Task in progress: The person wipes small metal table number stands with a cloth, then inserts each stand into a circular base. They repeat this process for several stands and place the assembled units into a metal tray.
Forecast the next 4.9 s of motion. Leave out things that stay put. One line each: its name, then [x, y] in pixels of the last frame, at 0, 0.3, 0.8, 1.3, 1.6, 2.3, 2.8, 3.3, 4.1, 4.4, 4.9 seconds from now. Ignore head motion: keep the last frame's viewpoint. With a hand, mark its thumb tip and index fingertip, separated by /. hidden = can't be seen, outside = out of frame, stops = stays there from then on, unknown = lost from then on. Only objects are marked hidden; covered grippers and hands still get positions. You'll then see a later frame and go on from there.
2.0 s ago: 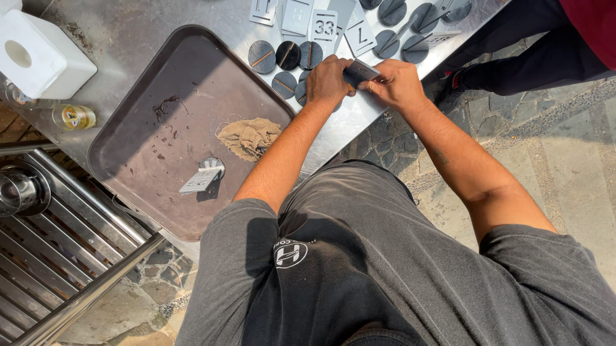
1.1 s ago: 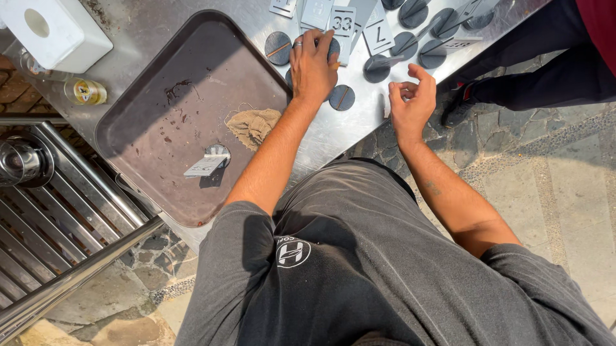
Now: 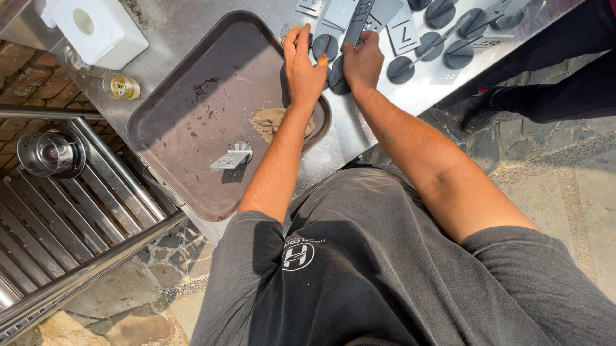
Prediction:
metal number plate 33: [359, 21] [360, 36] [414, 101] [396, 94] [387, 90] [383, 90] [383, 91] [396, 67] stops
round slotted base: [360, 83] [360, 83] [367, 81] [383, 96] [380, 98] [376, 99] [376, 99] [388, 75] stops
metal number plate 41: hidden hidden [371, 33] [371, 33] [371, 33] [371, 33] [371, 33] [371, 33] [358, 78] [412, 77] [447, 92]
round slotted base: [339, 70] [339, 68] [331, 61] [331, 61] [331, 61] [331, 61] [331, 61] hidden hidden [333, 57] [355, 116]
round slotted base: [325, 47] [328, 33] stops
left hand: [326, 50]/[309, 18] [334, 83]/[331, 58] [359, 106]/[359, 64] [376, 119]/[369, 86] [378, 117]/[369, 86] [380, 112]/[365, 84] [381, 107]/[364, 84] [355, 55]/[359, 32] [341, 65]/[353, 56] [344, 75]/[338, 33] [351, 136]/[358, 98]
right hand: [346, 39]/[360, 33] [369, 60]/[364, 56] [404, 120]/[410, 116] [387, 108]/[392, 99] [382, 102]/[387, 96] [378, 101]/[380, 94] [380, 95]/[379, 88] [399, 105]/[401, 97] [373, 90]/[382, 60] [412, 86]/[415, 77] [437, 102]/[445, 93]

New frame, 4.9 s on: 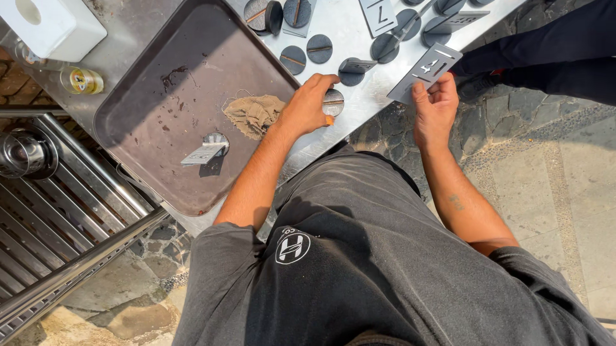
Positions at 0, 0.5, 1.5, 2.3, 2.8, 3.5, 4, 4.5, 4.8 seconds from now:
metal number plate 41: [424, 74] [365, 96] [360, 96] [373, 79] stops
round slotted base: [332, 102] [348, 104] [353, 100] [364, 82] stops
metal number plate 32: hidden hidden hidden hidden outside outside [431, 1] [452, 34] [483, 52]
round slotted base: [319, 48] [319, 48] [319, 48] [319, 48] [319, 48] [319, 48] [319, 48] [319, 47] [330, 82]
left hand: [330, 123]/[335, 82] [350, 121]/[351, 87] [355, 116]/[355, 82] [355, 99]/[354, 71] outside outside [325, 12]/outside [324, 71]/[317, 30] [325, 96]/[330, 64]
right hand: [415, 85]/[424, 75] [363, 102]/[367, 95] [360, 109]/[362, 89] [380, 88]/[382, 74] [392, 98]/[394, 86] [390, 79]/[393, 59] [422, 26]/[409, 27] [462, 40]/[428, 60] [501, 66]/[436, 54]

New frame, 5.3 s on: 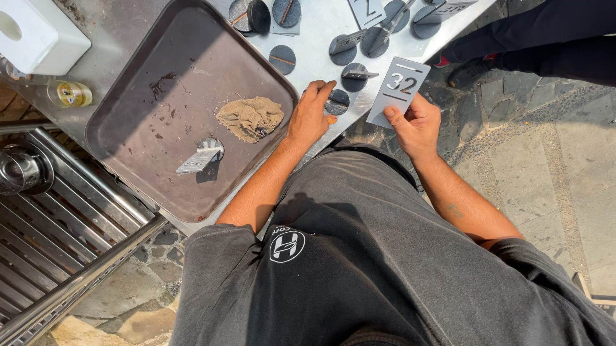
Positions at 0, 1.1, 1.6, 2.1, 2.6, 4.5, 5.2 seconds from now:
metal number plate 32: [398, 92] [349, 104] [344, 107] [345, 107] [348, 111] [347, 83] [348, 71]
round slotted base: [336, 101] [337, 108] [338, 109] [339, 106] [341, 104] [341, 81] [341, 74]
left hand: [338, 121]/[334, 82] [345, 120]/[333, 90] [349, 120]/[335, 89] stops
right hand: [388, 109]/[389, 98] [350, 104]/[353, 97] [348, 106]/[350, 97] [348, 109]/[350, 101] [347, 112]/[351, 97] [339, 101]/[351, 74] [340, 123]/[337, 110]

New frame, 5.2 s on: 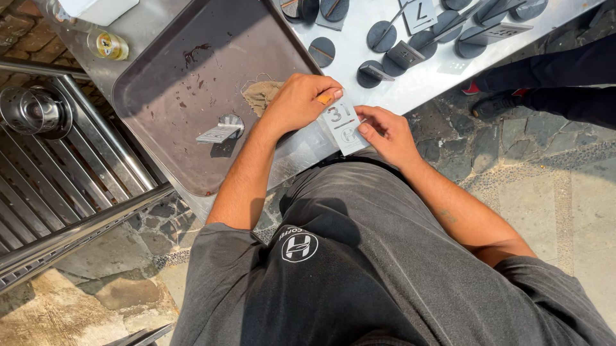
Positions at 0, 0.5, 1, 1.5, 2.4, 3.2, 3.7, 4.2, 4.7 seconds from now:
metal number plate 31: [343, 123] [403, 99] [402, 116] [389, 101] [375, 107] [379, 97] [377, 85] stops
round slotted base: [321, 52] [328, 55] [362, 113] [372, 108] [365, 106] [370, 100] [369, 88] stops
left hand: [335, 87]/[334, 84] [336, 73]/[332, 38] [365, 128]/[363, 90] [376, 125]/[368, 93] [371, 122]/[360, 100] [373, 115]/[362, 88] [366, 115]/[352, 81] outside [369, 17]/outside
right hand: [364, 125]/[362, 112] [401, 112]/[405, 104] [395, 119]/[407, 112] [383, 109]/[392, 101] [370, 117]/[375, 104] [375, 110]/[386, 94] [393, 109]/[399, 94] outside outside

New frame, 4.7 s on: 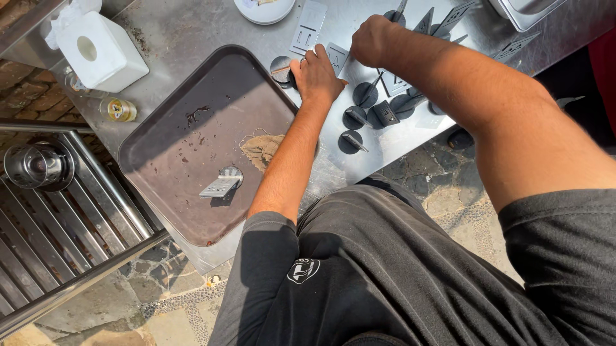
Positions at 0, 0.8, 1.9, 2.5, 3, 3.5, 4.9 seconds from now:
black round slotted base: hidden [296, 72] [316, 124] [330, 170] [333, 169] [333, 169] [348, 156]
metal number plate 11: [308, 28] [308, 28] [328, 43] [385, 126] [395, 167] hidden hidden
left hand: [346, 83]/[319, 54] [303, 83]/[293, 57] [306, 129]/[308, 127] [319, 190]/[327, 172] [335, 184]/[331, 155] [336, 183]/[330, 154] [356, 170]/[346, 140]
right hand: [374, 57]/[370, 56] [356, 43]/[347, 38] [329, 32]/[329, 23] [396, 122]/[378, 115] [443, 163]/[364, 145] unknown

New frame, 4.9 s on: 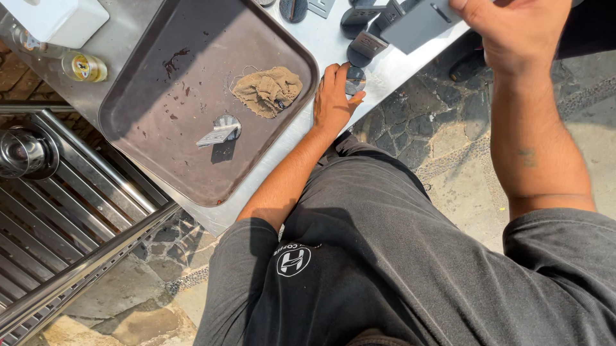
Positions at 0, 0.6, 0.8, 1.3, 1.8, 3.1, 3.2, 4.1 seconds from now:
metal number plate: [422, 23] [370, 72] [368, 73] stops
left hand: [363, 98]/[348, 64] [363, 100]/[354, 65] [363, 99]/[355, 65] [361, 98]/[352, 67] [360, 98]/[348, 65] [307, 43]/[305, 34] [300, 41]/[296, 30] outside
right hand: [464, 2]/outside [368, 73]/[372, 59] [366, 78]/[370, 64] [361, 81]/[362, 72] [366, 88]/[366, 76] outside outside outside

